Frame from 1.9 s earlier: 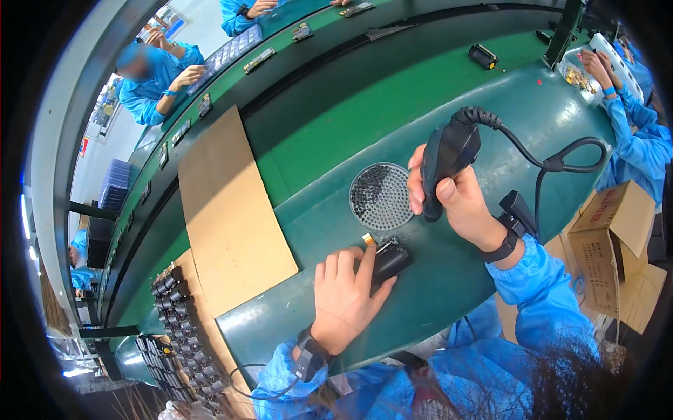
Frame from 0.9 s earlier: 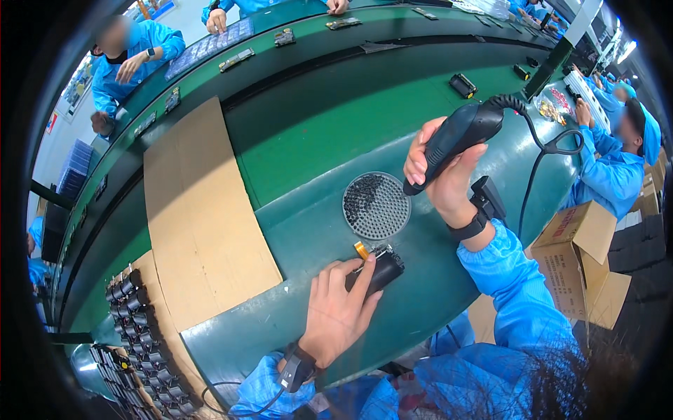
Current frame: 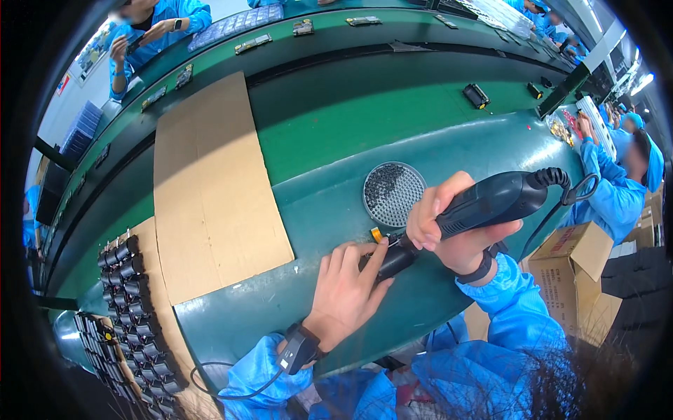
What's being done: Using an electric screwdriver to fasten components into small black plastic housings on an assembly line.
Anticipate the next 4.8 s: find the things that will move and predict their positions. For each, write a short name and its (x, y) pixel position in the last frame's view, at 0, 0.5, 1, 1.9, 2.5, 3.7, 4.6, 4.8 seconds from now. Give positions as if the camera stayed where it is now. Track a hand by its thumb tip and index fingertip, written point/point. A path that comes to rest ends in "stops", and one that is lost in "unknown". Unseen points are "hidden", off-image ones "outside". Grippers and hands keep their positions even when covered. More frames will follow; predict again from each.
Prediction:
black corded electric screwdriver: (482, 206) (469, 215) (465, 214) (474, 142) (496, 152) (448, 232) (514, 183) (513, 186)
black plastic housing with orange ribbon: (392, 257) (392, 258) (390, 260) (391, 257) (391, 258) (384, 264) (315, 283) (320, 298)
left hand: (385, 282)/(384, 242) (387, 281)/(385, 244) (387, 281)/(385, 244) (385, 281)/(383, 242) (387, 281)/(373, 238) (389, 280)/(373, 242) (324, 309)/(300, 276) (332, 323)/(326, 293)
right hand: (533, 232)/(440, 203) (516, 247)/(422, 215) (506, 245)/(413, 222) (514, 150)/(450, 133) (546, 167)/(473, 135) (491, 268)/(398, 232) (555, 185)/(505, 168) (554, 186)/(506, 169)

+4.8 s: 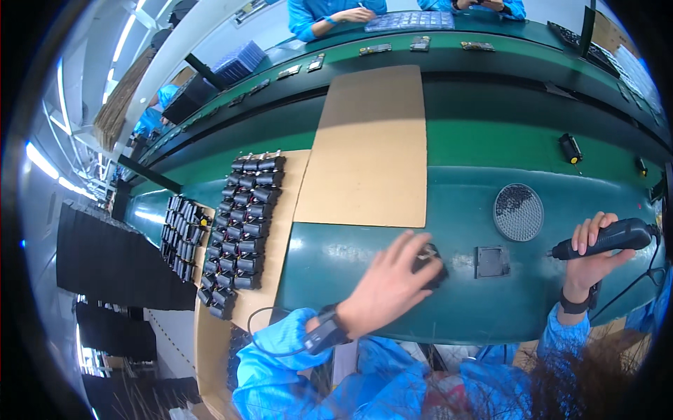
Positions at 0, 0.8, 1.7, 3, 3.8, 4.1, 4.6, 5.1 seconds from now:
black corded electric screwdriver: (604, 239) (602, 239) (596, 223) (604, 192) (591, 187) (591, 186) (601, 210) (575, 237)
black plastic housing with orange ribbon: (428, 266) (243, 306) hidden hidden hidden hidden hidden hidden
black plastic housing with orange ribbon: (570, 148) (570, 148) (570, 148) (503, 259) (501, 259) stops
left hand: (424, 291)/(435, 263) (254, 317)/(229, 295) (535, 149)/(551, 129) (478, 281)/(494, 244) stops
right hand: (633, 252)/(603, 223) (629, 249)/(603, 222) (612, 236)/(575, 209) (626, 214)/(580, 178) (612, 200)/(573, 176) (608, 203)/(569, 178) (629, 242)/(582, 194) (598, 273)/(542, 222)

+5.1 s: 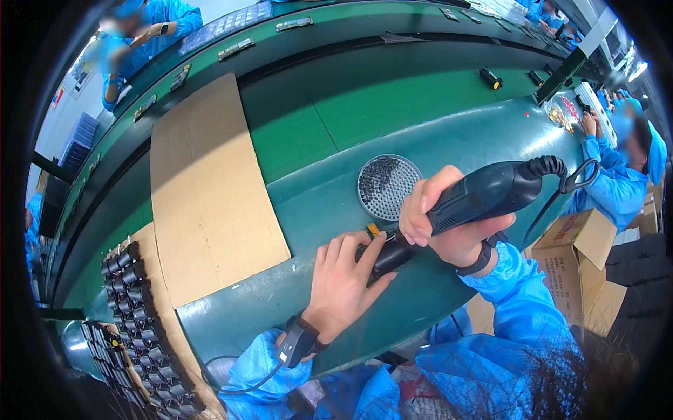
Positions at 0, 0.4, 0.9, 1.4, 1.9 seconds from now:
black corded electric screwdriver: (480, 198) (467, 210) (462, 204) (465, 151) (455, 143)
right hand: (527, 226)/(427, 199) (512, 243)/(413, 214) (501, 234)/(406, 216) (514, 169)/(434, 140) (492, 159)/(421, 135)

